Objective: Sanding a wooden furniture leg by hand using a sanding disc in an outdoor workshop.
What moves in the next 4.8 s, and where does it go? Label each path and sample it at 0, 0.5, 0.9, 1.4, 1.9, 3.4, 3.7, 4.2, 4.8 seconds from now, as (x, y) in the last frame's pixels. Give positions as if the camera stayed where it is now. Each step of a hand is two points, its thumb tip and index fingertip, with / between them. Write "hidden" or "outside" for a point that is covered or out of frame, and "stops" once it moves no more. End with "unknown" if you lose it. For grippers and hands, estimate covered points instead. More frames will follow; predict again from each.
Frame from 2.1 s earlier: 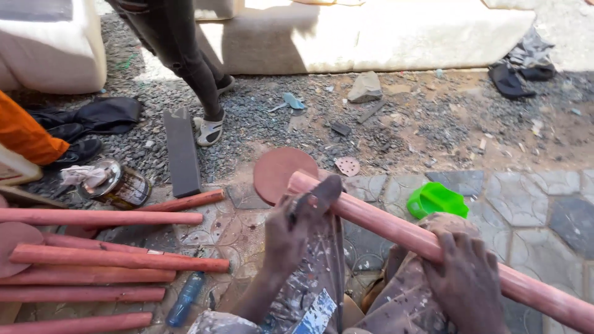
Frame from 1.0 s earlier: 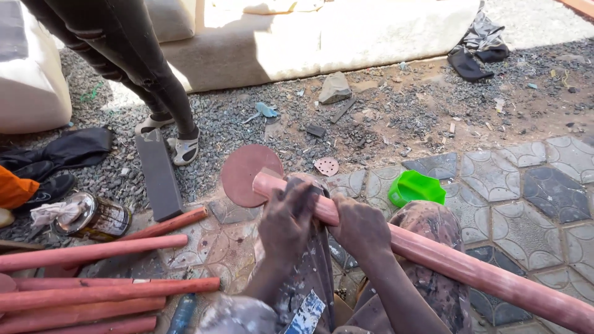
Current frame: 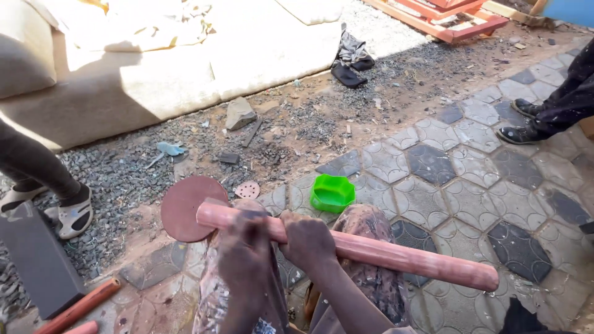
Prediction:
dark folded sandpaper piece: (251, 213) (268, 219) (269, 223) (267, 220) (264, 223) (187, 219) (193, 220) (189, 209) (214, 206)
left hand: (274, 223)/(271, 225) (273, 226)/(266, 229) (275, 229)/(270, 234) (274, 228)/(270, 227) (277, 227)/(272, 231) (191, 215)/(186, 216) (200, 215)/(192, 211) (206, 217)/(193, 195) (232, 219)/(227, 192)
right hand: (296, 225)/(302, 227) (291, 225)/(299, 224) (290, 225)/(298, 224) (288, 225)/(295, 222) (289, 224)/(296, 221) (327, 252)/(328, 226) (338, 256)/(357, 219) (318, 262)/(313, 238) (324, 252)/(318, 219)

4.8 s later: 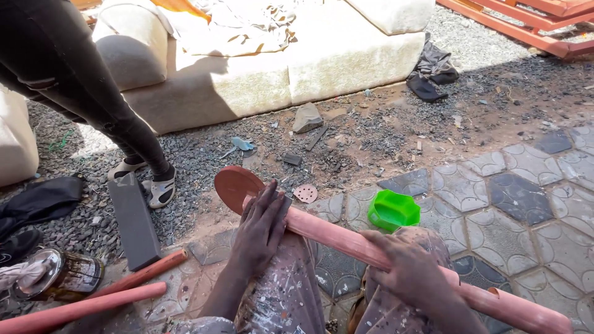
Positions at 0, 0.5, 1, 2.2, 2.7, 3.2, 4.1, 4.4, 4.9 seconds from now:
reddish wooden leg with round disc end: (376, 254) (370, 249) (347, 242) (344, 255) (340, 258) (323, 252) (312, 250) (326, 246) (332, 252)
dark folded sandpaper piece: (271, 206) (277, 209) (260, 213) (270, 231) (294, 240) (343, 254) (360, 252) (314, 202) (338, 252)
left hand: (285, 222)/(284, 195) (304, 222)/(301, 196) (293, 231)/(292, 209) (299, 253)/(290, 227) (314, 254)/(308, 222) (363, 274)/(363, 246) (375, 275)/(385, 251) (329, 219)/(347, 190) (339, 259)/(347, 236)
right hand: (370, 272)/(368, 237) (381, 266)/(384, 247) (363, 268)/(363, 244) (377, 276)/(394, 241) (426, 293)/(435, 250) (407, 289)/(429, 259) (385, 278)/(389, 246) (372, 281)/(376, 250) (383, 283)/(390, 247)

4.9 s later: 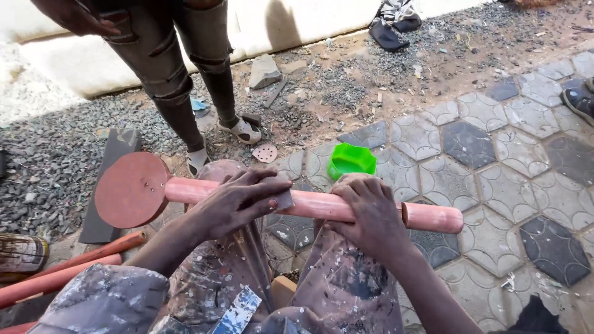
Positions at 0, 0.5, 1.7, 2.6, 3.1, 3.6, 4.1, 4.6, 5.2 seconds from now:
reddish wooden leg with round disc end: (280, 201) (279, 212) (272, 209) (276, 201) (257, 198) (259, 201) (274, 204) (265, 201) (276, 202)
dark folded sandpaper piece: (279, 198) (326, 202) (352, 203) (329, 186) (309, 185) (283, 185) (291, 185) (311, 177) (259, 170)
left hand: (278, 203)/(291, 182) (350, 215)/(347, 206) (372, 212)/(362, 186) (334, 196)/(327, 173) (322, 199)/(311, 171) (302, 195)/(298, 182) (297, 184)/(294, 173) (312, 168)/(296, 163) (268, 166)/(256, 166)
right hand: (330, 226)/(337, 192) (352, 235)/(367, 210) (399, 238)/(402, 217) (394, 223)/(399, 207) (354, 234)/(363, 200) (316, 214)/(319, 191) (324, 219)/(326, 202) (317, 219)/(329, 214) (324, 223)/(329, 201)

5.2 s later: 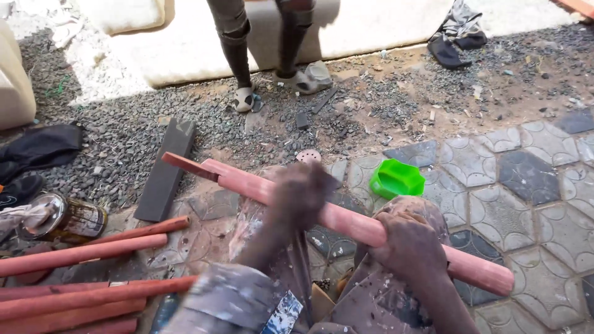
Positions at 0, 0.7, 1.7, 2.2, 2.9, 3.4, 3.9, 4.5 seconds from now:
reddish wooden leg with round disc end: (327, 215) (326, 224) (322, 204) (305, 206) (317, 209) (319, 209) (322, 209) (308, 203)
dark folded sandpaper piece: (317, 183) (292, 187) (341, 180) (349, 181) (259, 172) (268, 168) (262, 168) (277, 166)
left hand: (326, 180)/(314, 178) (307, 181)/(295, 176) (351, 174)/(340, 175) (349, 178)/(345, 175) (288, 163)/(288, 168) (283, 160)/(283, 163) (308, 171)/(300, 167) (303, 164)/(294, 163)
right hand: (375, 246)/(382, 223) (376, 246)/(379, 225) (384, 224)/(397, 208) (393, 239)/(406, 211) (386, 240)/(407, 215) (388, 244)/(411, 221) (385, 247)/(413, 225) (391, 245)/(418, 221)

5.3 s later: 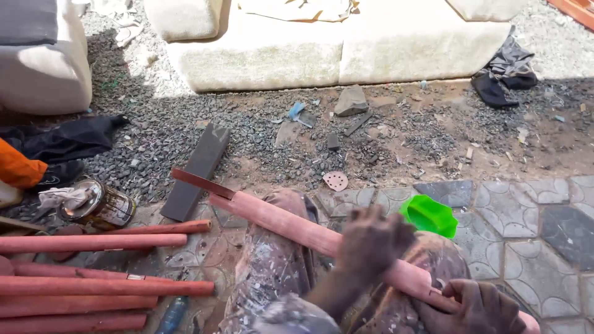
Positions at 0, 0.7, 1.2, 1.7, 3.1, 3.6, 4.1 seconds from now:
reddish wooden leg with round disc end: (343, 249) (357, 254) (343, 246) (343, 246) (349, 247) (356, 245) (363, 244)
dark folded sandpaper piece: (390, 237) (320, 226) (312, 202) (341, 202) (314, 196) (317, 193) (330, 202)
left hand: (403, 224)/(384, 225) (331, 210)/(326, 211) (325, 186)/(310, 198) (340, 185)/(331, 187) (319, 185)/(313, 189) (334, 189)/(324, 186) (336, 195)/(331, 192)
right hand: (424, 292)/(450, 298) (390, 291)/(398, 276) (389, 272)/(391, 252) (383, 263)/(392, 250) (384, 270)/(398, 259) (385, 274)/(396, 263) (390, 272)/(405, 272)

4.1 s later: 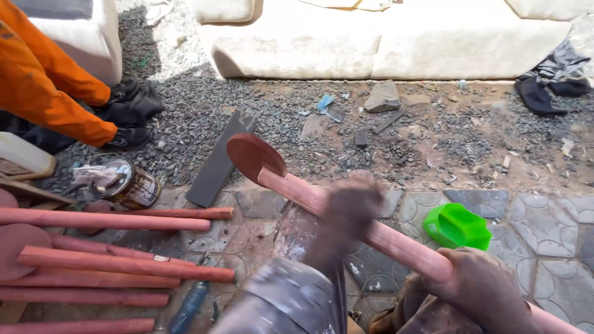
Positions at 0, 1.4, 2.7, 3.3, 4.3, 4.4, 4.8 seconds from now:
reddish wooden leg with round disc end: (394, 245) (375, 239) (385, 258) (385, 269) (391, 264) (392, 267) (390, 263)
dark folded sandpaper piece: (362, 198) (267, 239) (287, 225) (296, 233) (298, 221) (308, 222) (330, 228)
left hand: (370, 192)/(363, 187) (243, 213)/(249, 198) (292, 208)/(275, 192) (300, 212)/(295, 204) (299, 198)/(292, 202) (318, 210)/(308, 215) (342, 226)/(332, 229)
right hand: (424, 278)/(439, 279) (350, 246)/(355, 228) (354, 261)/(378, 243) (365, 260)/(373, 249) (367, 270)/(366, 234) (366, 271)/(363, 249) (369, 268)/(361, 252)

